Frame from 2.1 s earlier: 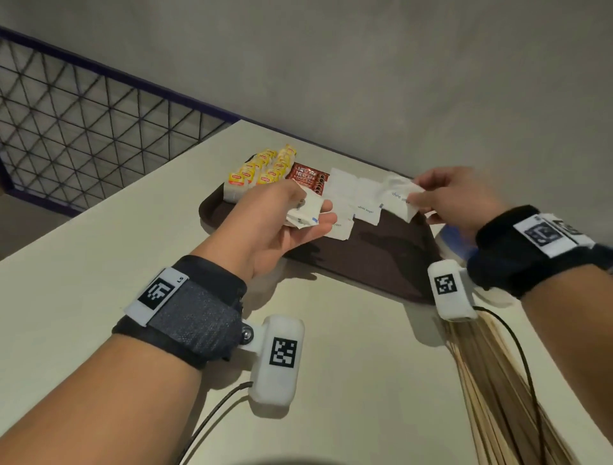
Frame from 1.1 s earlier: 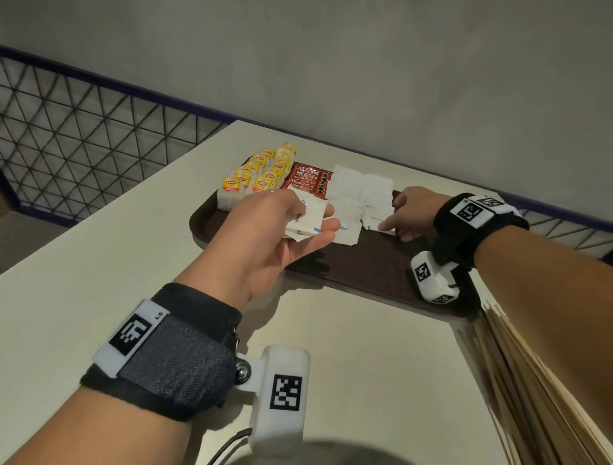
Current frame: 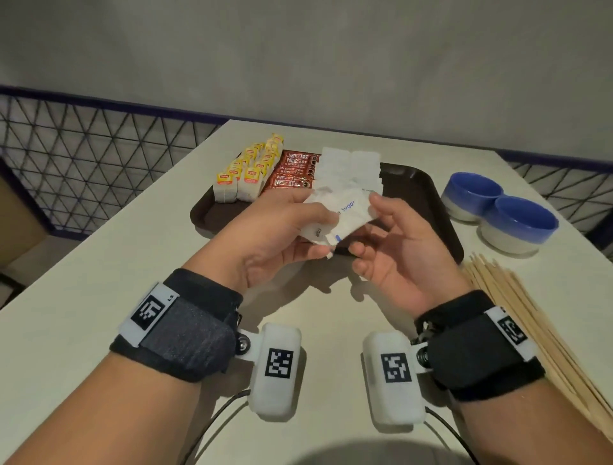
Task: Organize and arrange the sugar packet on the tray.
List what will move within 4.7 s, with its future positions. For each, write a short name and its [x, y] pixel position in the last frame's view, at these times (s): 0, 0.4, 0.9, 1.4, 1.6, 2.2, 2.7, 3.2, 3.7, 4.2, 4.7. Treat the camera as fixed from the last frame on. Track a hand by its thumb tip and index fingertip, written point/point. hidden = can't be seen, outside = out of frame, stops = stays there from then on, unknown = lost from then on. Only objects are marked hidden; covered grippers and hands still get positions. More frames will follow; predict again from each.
white sugar packet: [349, 210] [368, 223] [355, 228] [360, 226] [353, 229] [389, 164] [369, 198] [365, 200] [364, 196] hidden hidden
white sugar packet: [321, 219] [331, 225] [315, 214] [320, 219] [318, 217] [323, 212] [317, 211] [317, 211] [320, 205] [370, 186] [366, 201]
left hand: [336, 218]/[343, 210] [322, 221]/[336, 202] [334, 209]/[328, 198] [344, 227]/[341, 206] [341, 227]/[342, 208] [318, 214]/[322, 200] [315, 207]/[316, 198] [313, 208]/[317, 198] [314, 204]/[312, 192] [313, 191]/[306, 180] [306, 188]/[306, 183]
right hand: [366, 201]/[342, 208] [360, 220]/[355, 211] [346, 227]/[340, 219] [361, 219]/[351, 219] [361, 232]/[357, 231] [395, 168]/[398, 162] [373, 197]/[382, 198] [361, 208]/[377, 195] [356, 178]/[369, 166] [377, 186]/[380, 183] [359, 212]/[377, 192]

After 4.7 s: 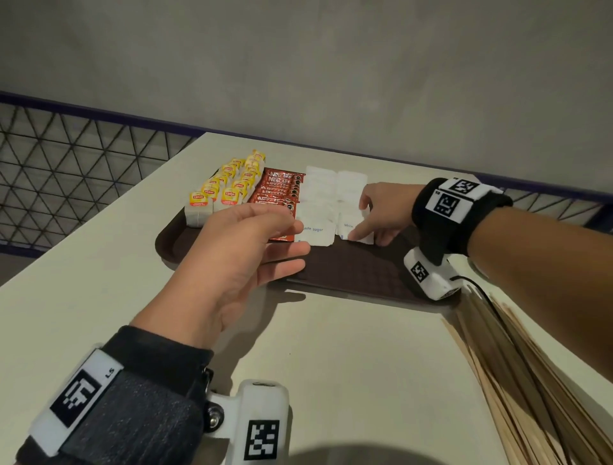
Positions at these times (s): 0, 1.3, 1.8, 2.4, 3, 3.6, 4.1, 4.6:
white sugar packet: [355, 227] [345, 225] [356, 229] [369, 234] [353, 232] [356, 236] stops
left hand: [295, 218]/[295, 213] [284, 208]/[286, 203] [276, 202]/[276, 197] [267, 193]/[269, 189] [267, 192]/[268, 188] [253, 190]/[261, 190] [200, 176]/[204, 176] [202, 179]/[207, 177]
right hand: [348, 239]/[366, 217] [350, 239]/[350, 239] [319, 244]/[326, 247] [379, 248]/[388, 253] [373, 228]/[386, 233] [338, 232]/[338, 241] [255, 238]/[260, 227] [260, 236]/[270, 226]

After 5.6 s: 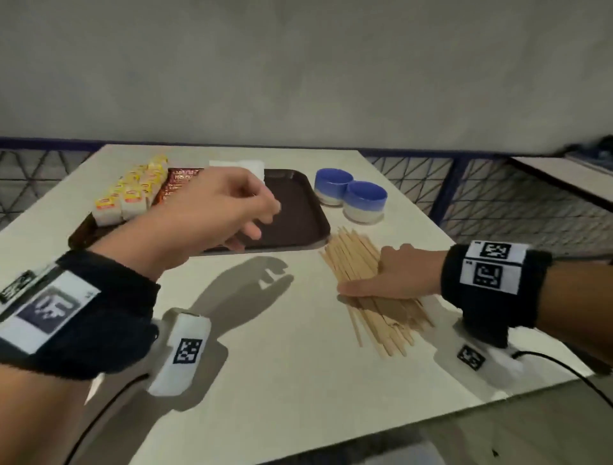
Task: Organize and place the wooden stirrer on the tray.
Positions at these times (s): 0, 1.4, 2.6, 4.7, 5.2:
bundle of wooden stirrers: [375, 290] [283, 313] [248, 248] [256, 330] [264, 366]
left hand: [277, 200]/[272, 204] [268, 325]/[264, 313] [291, 72]/[287, 147] [318, 294]/[283, 316] [346, 349]/[299, 342]
right hand: [339, 287]/[381, 261] [293, 317]/[297, 307] [207, 260]/[229, 259] [229, 453]/[211, 370] [88, 335]/[176, 316]

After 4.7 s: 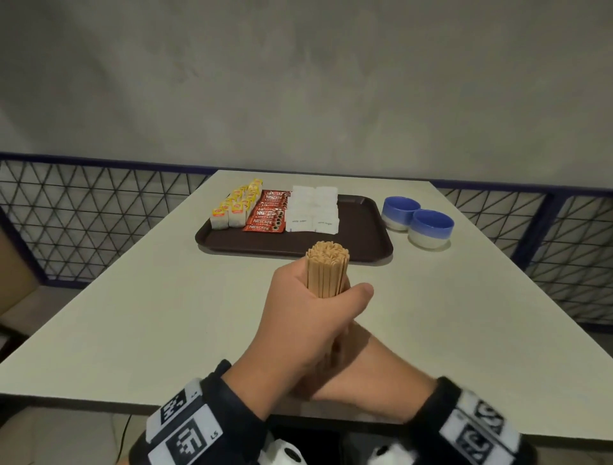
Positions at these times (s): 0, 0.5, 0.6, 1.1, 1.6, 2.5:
bundle of wooden stirrers: [327, 297] [331, 314] [331, 310] [313, 259] [338, 250] [360, 277]
left hand: [373, 286]/[345, 296] [392, 332]/[355, 317] [375, 311]/[352, 321] [336, 279]/[326, 298] [370, 289]/[353, 299] [271, 276]/[298, 291]
right hand: [296, 390]/[288, 333] [249, 265]/[279, 277] [246, 268]/[298, 286] [252, 223]/[259, 197] [298, 209]/[334, 198] [320, 262]/[337, 261]

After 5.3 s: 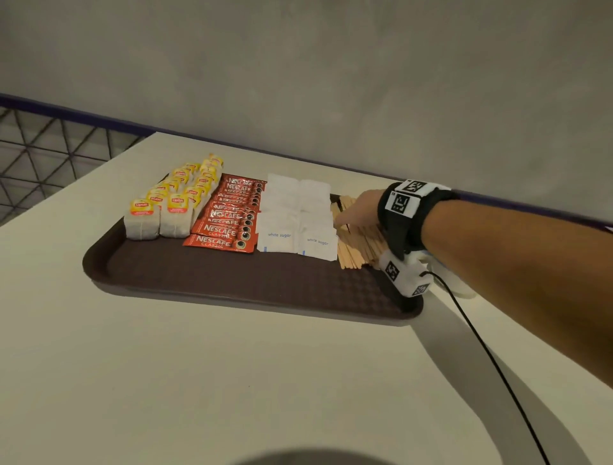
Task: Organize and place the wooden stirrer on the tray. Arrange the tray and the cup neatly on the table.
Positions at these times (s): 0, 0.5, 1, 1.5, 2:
dark brown serving tray: [263, 245] [263, 245] [269, 242] [268, 241] [257, 201]

